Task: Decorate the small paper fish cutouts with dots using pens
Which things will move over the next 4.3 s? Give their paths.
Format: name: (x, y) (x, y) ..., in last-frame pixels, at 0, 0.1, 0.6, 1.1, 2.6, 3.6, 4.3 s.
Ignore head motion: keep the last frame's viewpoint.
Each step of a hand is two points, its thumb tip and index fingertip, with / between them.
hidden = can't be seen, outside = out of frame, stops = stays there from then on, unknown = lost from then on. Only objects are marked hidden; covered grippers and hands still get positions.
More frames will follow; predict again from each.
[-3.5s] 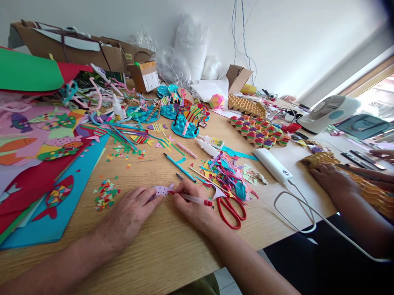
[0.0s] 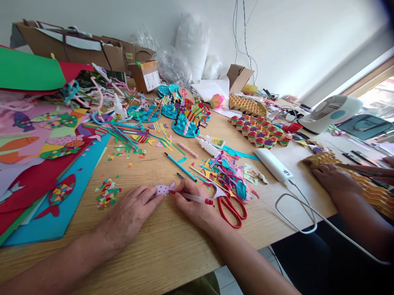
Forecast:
red pen with clear barrel: (194, 197) (194, 197) (192, 153) hidden (183, 151) stops
blue pen: (180, 167) (180, 167) (180, 167) (180, 167) (200, 183) (199, 186) (196, 190)
right hand: (179, 194)/(177, 196) (179, 194)/(178, 196) (196, 163)/(186, 162) (188, 157)/(186, 159) (205, 186)/(195, 178) (179, 186)/(179, 185) (176, 190)/(175, 191)

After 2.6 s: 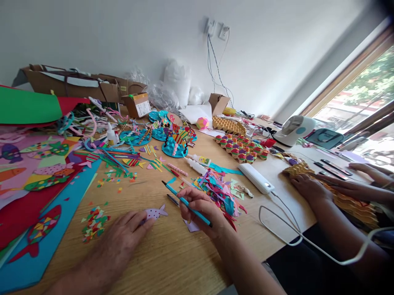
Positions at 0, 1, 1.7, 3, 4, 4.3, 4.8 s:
blue pen: (187, 203) (186, 206) (183, 210) (180, 210) (183, 210) (182, 210) (179, 210)
left hand: (130, 229)/(154, 222) (135, 230)/(154, 221) (136, 229)/(154, 219) (137, 228)/(155, 219) (136, 229)/(156, 220) (136, 228)/(156, 217) (142, 227)/(158, 216)
right hand: (191, 205)/(182, 198) (168, 207)/(169, 207) (166, 212)/(165, 213) (165, 212)/(164, 213) (169, 208)/(169, 209) (168, 211)/(167, 212) (166, 212)/(166, 213)

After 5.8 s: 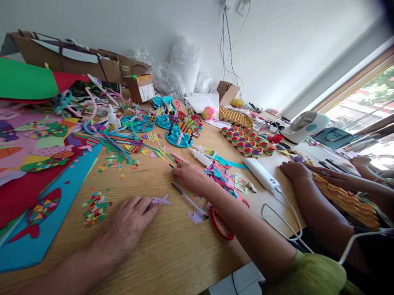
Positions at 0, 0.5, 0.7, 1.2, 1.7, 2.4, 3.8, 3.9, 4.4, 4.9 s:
blue pen: (172, 166) (181, 185) stops
black pen with clear barrel: (190, 201) (178, 187) (191, 215) (191, 209) (188, 211) stops
right hand: (177, 175)/(175, 179) (188, 195)/(183, 194) (186, 196)/(178, 188) (170, 203)/(173, 203) (172, 205)/(171, 207) stops

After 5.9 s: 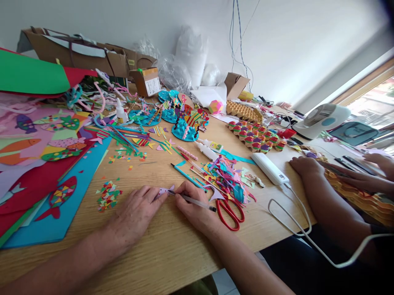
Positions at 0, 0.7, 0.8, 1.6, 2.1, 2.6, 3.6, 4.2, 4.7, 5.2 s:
black pen with clear barrel: (194, 201) (212, 197) (217, 201) (196, 232) (196, 237) (190, 224) (185, 223) stops
left hand: (152, 202)/(167, 195) (135, 199)/(156, 197) (129, 196)/(153, 194) (136, 211)/(157, 206) (140, 207)/(156, 207) (139, 207)/(158, 204) (137, 208)/(158, 203) (138, 209)/(158, 204) (142, 207)/(158, 203) (142, 206)/(158, 203)
right hand: (179, 196)/(177, 198) (191, 191)/(189, 189) (191, 194)/(190, 193) (178, 219)/(174, 219) (180, 223)/(174, 225) (172, 209)/(168, 211) stops

